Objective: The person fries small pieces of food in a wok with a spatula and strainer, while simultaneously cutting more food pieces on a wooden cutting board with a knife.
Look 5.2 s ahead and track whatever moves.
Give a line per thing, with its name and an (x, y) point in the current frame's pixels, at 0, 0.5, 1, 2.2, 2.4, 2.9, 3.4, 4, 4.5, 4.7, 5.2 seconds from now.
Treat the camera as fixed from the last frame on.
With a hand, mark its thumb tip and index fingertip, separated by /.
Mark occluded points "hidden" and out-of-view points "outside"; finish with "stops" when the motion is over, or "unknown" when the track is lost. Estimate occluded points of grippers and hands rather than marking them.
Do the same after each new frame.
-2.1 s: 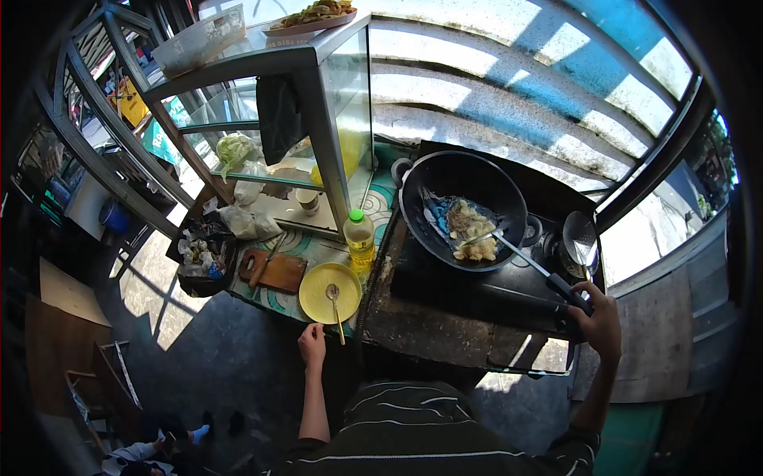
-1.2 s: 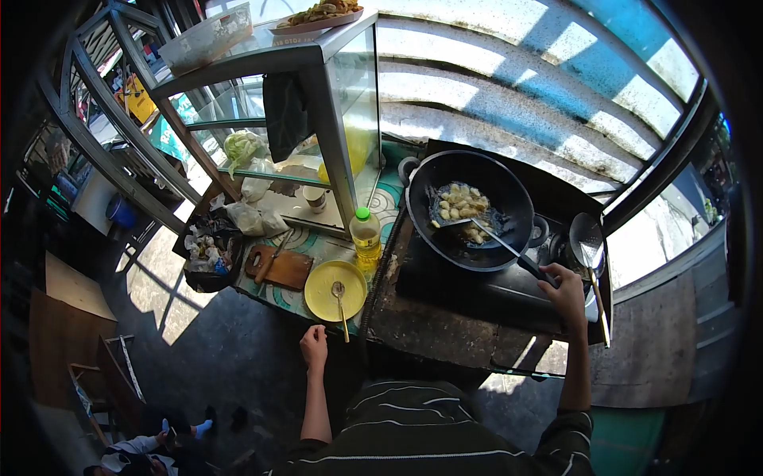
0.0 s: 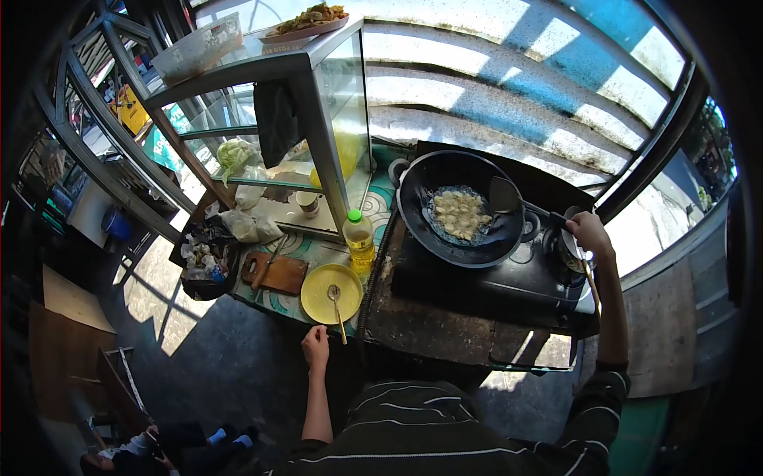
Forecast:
metal spatula with black handle: (533, 208) (488, 210) (528, 214) (498, 238) (490, 229) (484, 236) (495, 239) (524, 218) (483, 223) (484, 221) (511, 240)
right hand: (567, 221)/(572, 225) (529, 233)/(531, 231) (562, 239)/(564, 236) (539, 280)/(540, 260) (525, 272)/(527, 250) (527, 279)/(525, 255) (532, 281)/(530, 258) (561, 259)/(562, 248) (526, 248)/(523, 246) (539, 256)/(533, 246) (547, 283)/(549, 263)

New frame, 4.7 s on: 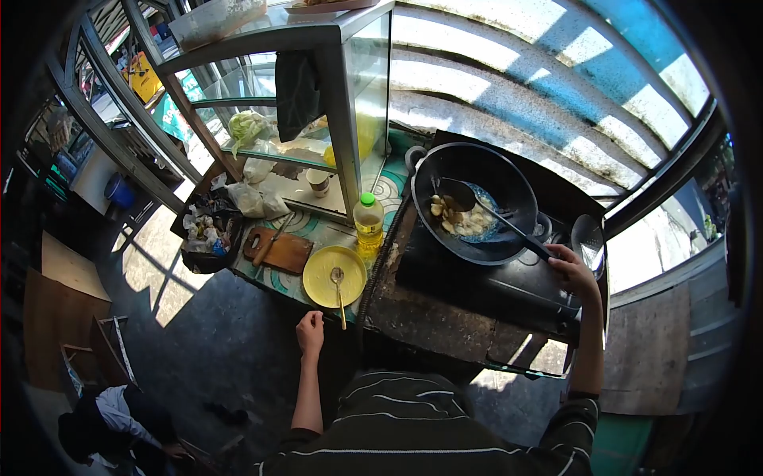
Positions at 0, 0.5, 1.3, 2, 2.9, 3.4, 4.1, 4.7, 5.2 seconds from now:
metal spatula with black handle: (500, 219) (525, 241) (523, 228) (500, 220) (534, 222) (523, 228) (537, 253) (547, 218) (504, 222)
right hand: (551, 261)/(546, 250) (557, 289)/(560, 269) (562, 271)/(563, 257) (542, 249)/(538, 250) (569, 262)/(570, 250) (558, 251)/(555, 255) (585, 295)/(583, 271) (584, 252)/(578, 254) (548, 259)/(543, 260)

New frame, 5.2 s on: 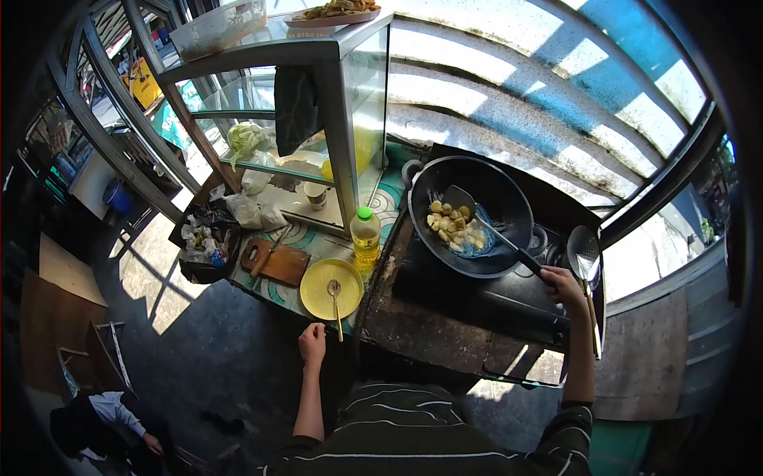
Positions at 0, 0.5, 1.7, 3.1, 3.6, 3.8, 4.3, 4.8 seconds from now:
metal spatula with black handle: (500, 236) (517, 263) (507, 241) (505, 246) (504, 254) (517, 234) (534, 235) (503, 243)
right hand: (543, 271)/(538, 272) (558, 314)/(562, 293) (558, 284)/(552, 278) (556, 289)/(548, 288) (547, 299)/(551, 285) (559, 273)/(555, 268) (573, 268)/(570, 272) (551, 283)/(542, 273)

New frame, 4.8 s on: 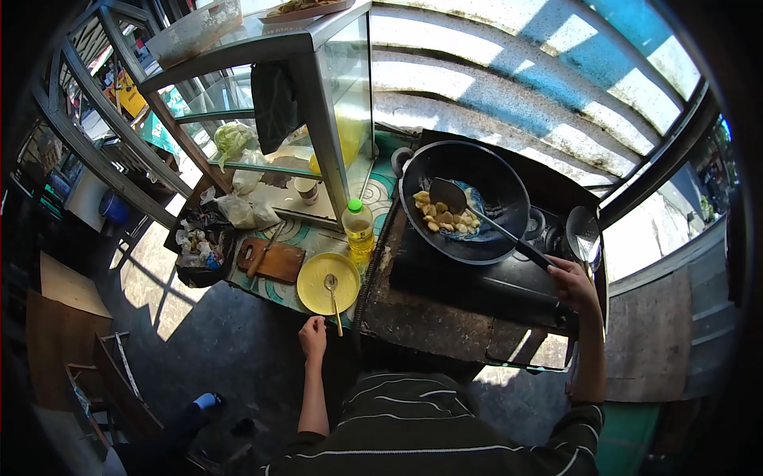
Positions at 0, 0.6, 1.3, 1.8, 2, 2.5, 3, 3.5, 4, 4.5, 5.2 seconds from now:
metal spatula with black handle: (498, 227) (502, 243) (498, 212) (485, 230) stops
left hand: (320, 317)/(320, 320) (325, 319)/(326, 322) (319, 327)/(320, 328) (318, 348)/(322, 349) (328, 351)/(331, 353) (327, 355)/(332, 364) (224, 310)/(221, 307) (223, 246)/(235, 246) (233, 217)/(255, 220) (265, 138)/(263, 134) (268, 130)/(265, 125)
right hand: (550, 267)/(541, 257) (548, 294)/(548, 273) (519, 267)/(526, 251) (490, 292)/(515, 272) (444, 322)/(465, 301) (319, 383)/(315, 358) (222, 330)/(226, 307) (249, 307)/(260, 288) (246, 233)/(255, 216) (271, 242)/(276, 236) (278, 244)/(283, 239)

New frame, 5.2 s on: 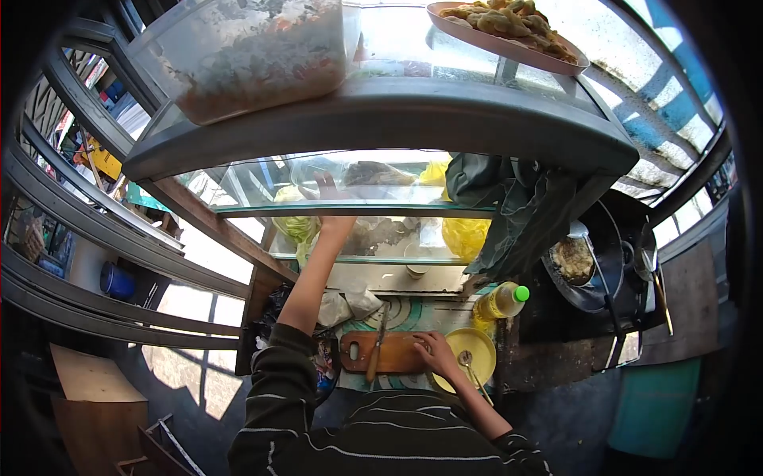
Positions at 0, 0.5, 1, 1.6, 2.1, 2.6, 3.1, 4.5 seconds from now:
knife with wooden handle: (377, 349) (377, 349) (377, 349) (382, 341) (408, 367) (412, 370) (403, 375) (392, 355)
orange-brown sausage piece: hidden hidden hidden (335, 332) (383, 354) stops
left hand: (356, 196)/(344, 187) (347, 192)/(337, 187) (331, 202)/(329, 195) (322, 322)/(335, 316) (384, 354)/(381, 346) (388, 362)/(383, 352) stops
right hand: (416, 346)/(416, 335) (413, 350)/(411, 339) (403, 357)/(402, 344) (369, 369)/(376, 357) (404, 395)/(411, 388) (413, 391)/(409, 398) (407, 391)/(411, 394) (401, 375)/(403, 376)

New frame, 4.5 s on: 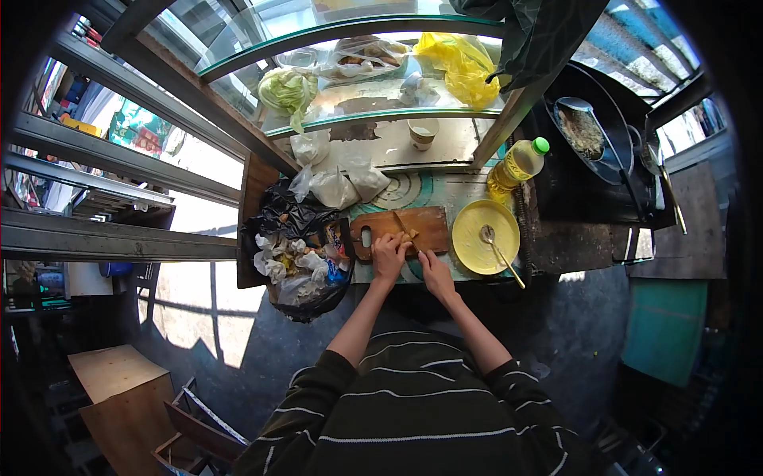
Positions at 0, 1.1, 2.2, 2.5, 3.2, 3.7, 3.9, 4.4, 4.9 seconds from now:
knife with wooden handle: (409, 237) (416, 274) (394, 245) (421, 235) (424, 224) (331, 241) (395, 212) (454, 256) (443, 259)
orange-brown sausage piece: (404, 236) (389, 246) (390, 246) (391, 240) (385, 243) (379, 245) (377, 246) (381, 246) (385, 234)
left hand: (410, 244)/(402, 233) (394, 254)/(386, 241) (394, 251)/(386, 239) (397, 247)/(387, 232) (410, 249)/(403, 242) (401, 250)/(401, 242) (372, 245)/(368, 242) (382, 255)/(375, 239) (395, 244)/(383, 225)
right hand: (423, 255)/(424, 259) (426, 282)/(428, 287) (409, 259)/(413, 266) (421, 256)/(430, 254) (420, 232)/(427, 226) (329, 253)/(334, 242) (396, 250)/(398, 243) (454, 273)/(459, 274) (447, 274)/(449, 279)

